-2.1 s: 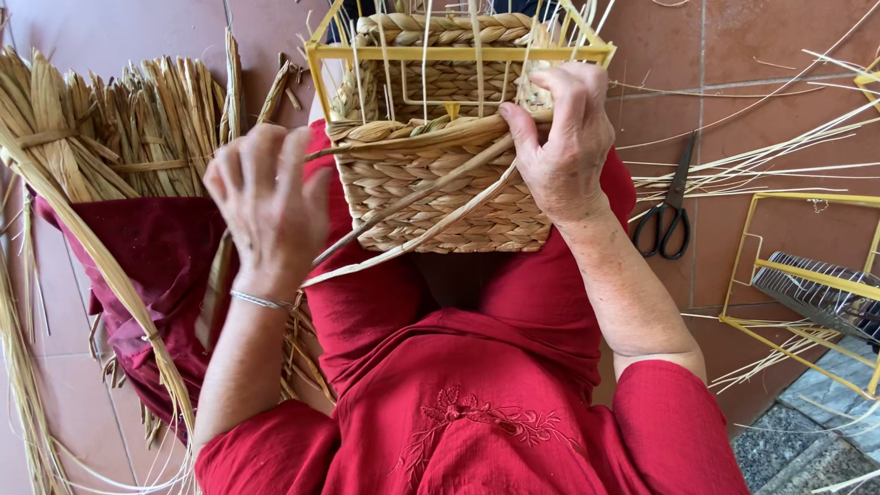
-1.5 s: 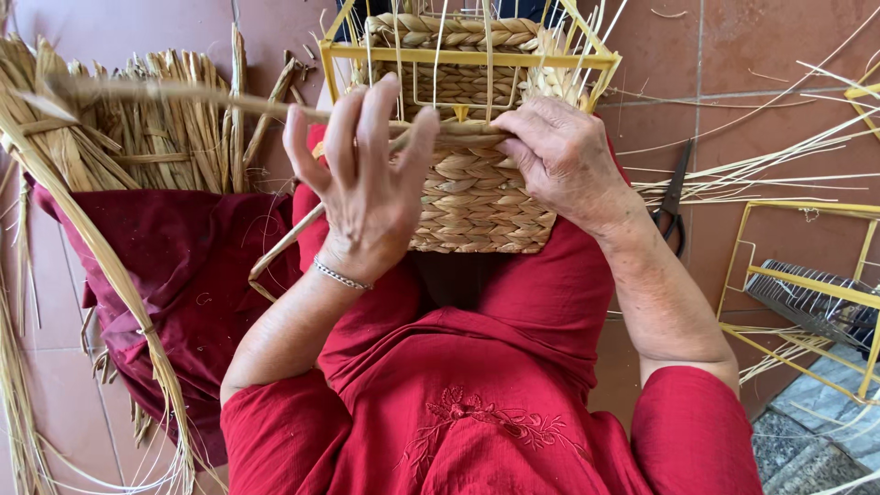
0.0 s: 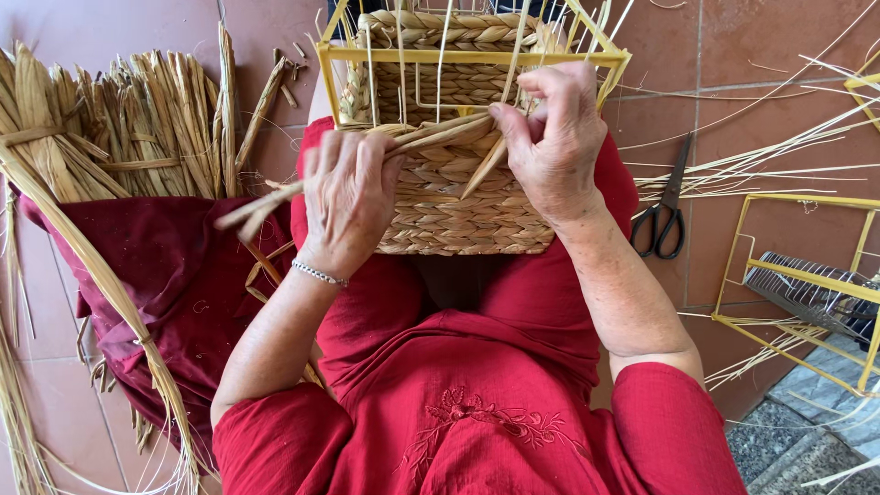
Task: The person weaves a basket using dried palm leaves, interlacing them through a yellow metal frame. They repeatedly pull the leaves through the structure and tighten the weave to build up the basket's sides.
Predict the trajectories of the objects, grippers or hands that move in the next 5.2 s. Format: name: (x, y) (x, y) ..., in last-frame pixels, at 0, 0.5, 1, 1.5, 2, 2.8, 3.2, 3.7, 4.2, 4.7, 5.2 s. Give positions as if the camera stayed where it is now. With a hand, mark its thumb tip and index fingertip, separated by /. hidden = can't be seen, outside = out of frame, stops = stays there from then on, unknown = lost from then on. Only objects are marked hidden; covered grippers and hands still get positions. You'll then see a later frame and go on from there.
woven basket with yellow metal frame: (465, 144) (458, 141) (462, 139) (466, 126) (465, 125) (464, 115) (467, 105) (462, 98) (463, 108) (462, 102) (458, 116)
left hand: (402, 157)/(388, 139) (366, 227)/(362, 220) (292, 142)/(232, 129) (474, 190)/(482, 153) (471, 193)/(478, 146) (450, 99)/(473, 101) (467, 138)/(488, 135) unknown
right hand: (492, 103)/(514, 100) (502, 146)/(479, 119) (464, 176)/(499, 167) (468, 176)/(502, 164) (480, 161)/(492, 161) (454, 179)/(494, 170) (468, 177)/(494, 167) (476, 157)/(517, 115) (520, 135)/(544, 115) (498, 112)/(522, 103) (448, 103)/(441, 104)

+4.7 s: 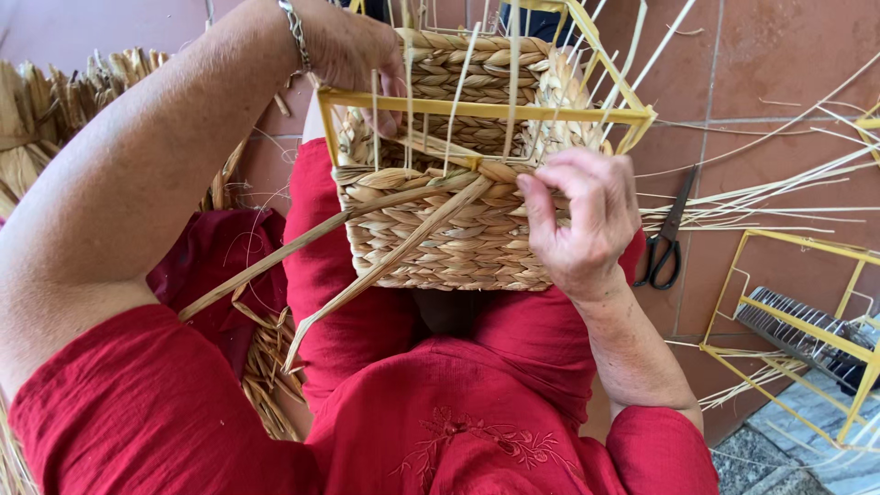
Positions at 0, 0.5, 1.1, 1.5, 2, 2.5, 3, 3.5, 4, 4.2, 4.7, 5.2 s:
woven basket with yellow metal frame: (474, 158) (467, 163) (469, 170) (477, 186) (475, 187) (472, 198) (477, 177) (476, 187) (478, 204) (474, 185) stops
right hand: (512, 170)/(538, 167) (459, 150)/(451, 147) (482, 174)/(471, 143) (496, 150)/(490, 103) (489, 156)/(506, 104) (580, 117)/(561, 123) (788, 74)/(736, 83) (814, 71)/(755, 118) (290, 360)/(271, 343) (353, 290)/(341, 255) (477, 196)/(464, 164) (476, 171)/(474, 156)

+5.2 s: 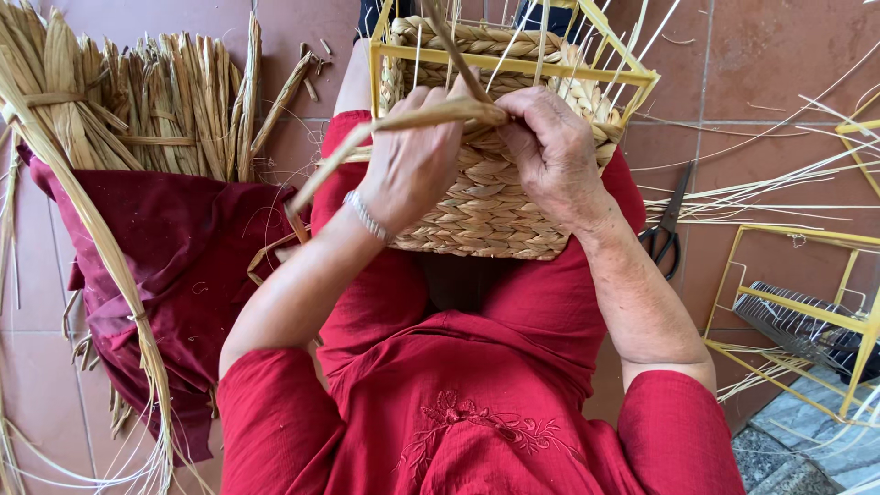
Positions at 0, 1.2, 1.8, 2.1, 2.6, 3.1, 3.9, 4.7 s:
woven basket with yellow metal frame: (495, 138) (497, 134) (497, 131) (499, 125) (502, 126) (469, 105) (451, 90) (481, 116)
left hand: (463, 127)/(478, 89) (404, 163)/(393, 157) (388, 153)/(389, 138) (443, 131)/(444, 106) (388, 121)/(427, 131) (387, 110)/(358, 71) (198, 106)/(174, 87) (425, 127)/(420, 96)
right hand: (498, 124)/(498, 106) (478, 105)/(494, 91) (463, 146)/(457, 119) (478, 120)/(476, 107) (460, 96)/(463, 92) (452, 94)/(456, 102) (476, 93)/(482, 95) (457, 140)/(463, 133)

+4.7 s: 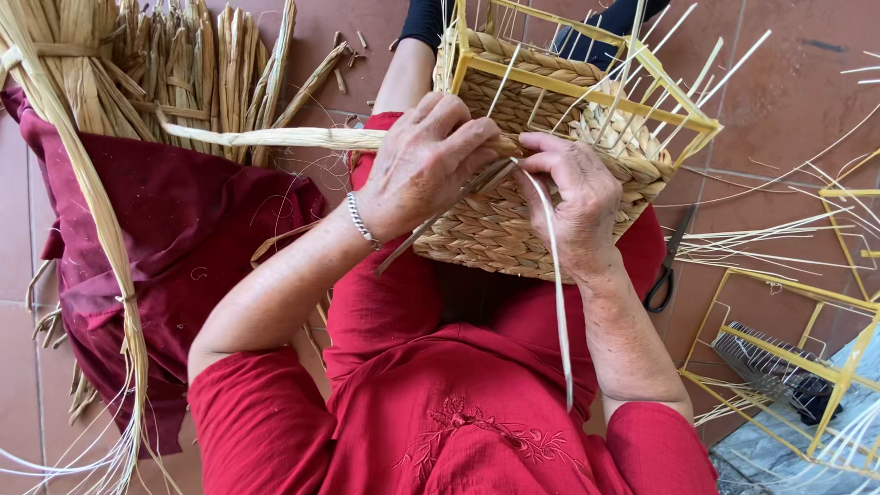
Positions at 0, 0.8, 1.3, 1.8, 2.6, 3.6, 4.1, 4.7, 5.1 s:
woven basket with yellow metal frame: (550, 151) (553, 159) (555, 159) (551, 158) (546, 158) (554, 187) (545, 190) (543, 171) (542, 175)
long pale dried leaf strand: (316, 138) (358, 118) (352, 127) (328, 130) (387, 187) (362, 40) (374, 22) (464, 99) (520, 86)
left hand: (492, 153)/(498, 124) (446, 201)/(439, 183) (449, 158)/(462, 151) (482, 114)/(476, 116) (428, 133)/(421, 117) (435, 130)/(424, 119) (435, 122)/(454, 101) (395, 84)/(406, 88) (365, 91)/(385, 102)
right hand: (516, 168)/(527, 164) (504, 118)/(497, 120) (499, 141)/(504, 135) (506, 145)/(515, 132) (484, 112)/(496, 106) (463, 150)/(478, 123) (404, 160)/(449, 137) (621, 190)/(633, 181) (646, 186)/(654, 170)

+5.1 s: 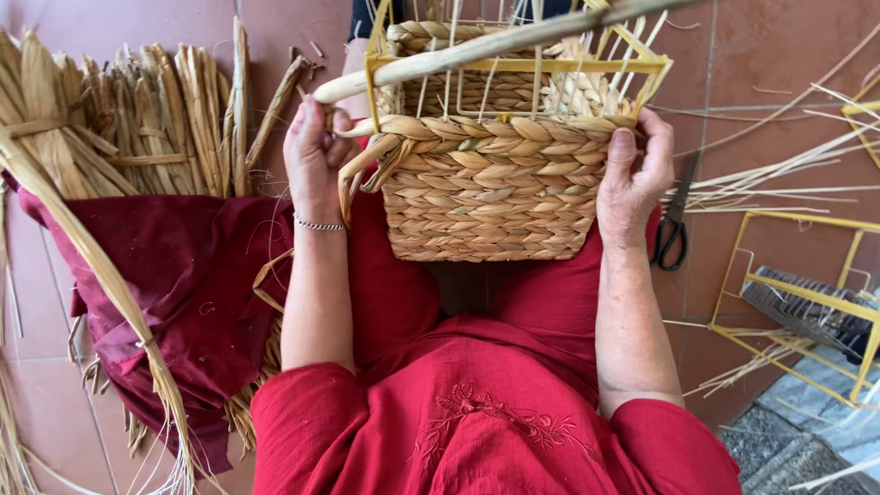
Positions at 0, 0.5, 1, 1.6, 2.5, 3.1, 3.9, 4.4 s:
woven basket with yellow metal frame: (506, 144) (507, 136) (509, 135) (498, 131) (511, 132) (482, 104) (477, 155) (478, 153)
long pale dried leaf strand: (461, 55) (416, 62) (364, 72) (244, 109) (193, 113) (302, 161) (409, 257) (501, 103)
left hand: (305, 96)/(330, 102) (279, 98)/(301, 95) (245, 107)/(278, 115) (334, 133)/(343, 117) (338, 102)/(304, 80) (337, 130)/(310, 91) (447, 327)/(446, 309) (540, 131)/(533, 113)
right hand: (620, 133)/(631, 113) (623, 127)/(634, 107) (627, 125)/(638, 106) (462, 144)/(457, 135) (373, 110)/(387, 102) (658, 62)/(707, 57) (577, 126)/(593, 95) (590, 112)/(594, 102)

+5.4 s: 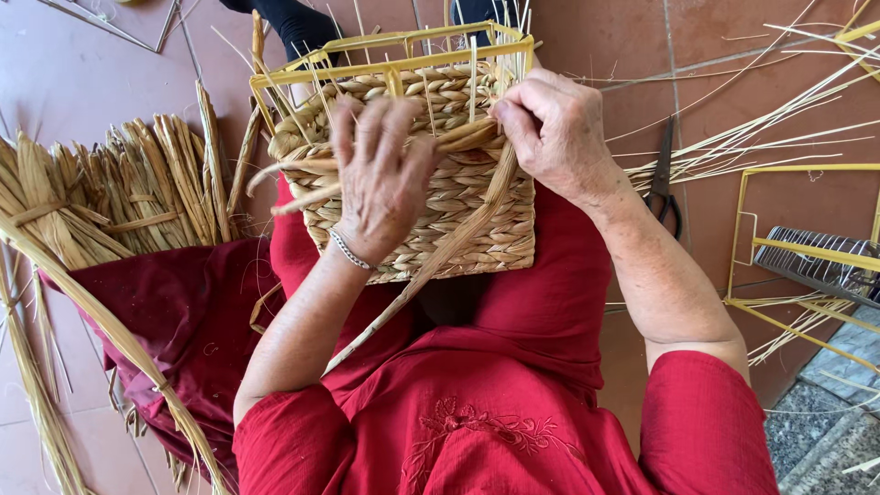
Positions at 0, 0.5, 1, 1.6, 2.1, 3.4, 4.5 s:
long pale dried leaf strand: (440, 258) (481, 182) (244, 116) (307, 54) (247, 170) (252, 206) (394, 249)
left hand: (434, 155)/(427, 143) (460, 222)/(457, 174) (456, 137)/(462, 118) (486, 179)/(478, 164) (405, 157)/(415, 140) (423, 133)/(422, 102) (401, 133)/(388, 116)
right hand: (494, 100)/(502, 109) (476, 94)/(468, 83) (497, 122)/(488, 99) (479, 107)/(475, 106) (470, 113)/(480, 116) (464, 120)/(464, 98) (447, 114)/(455, 115)

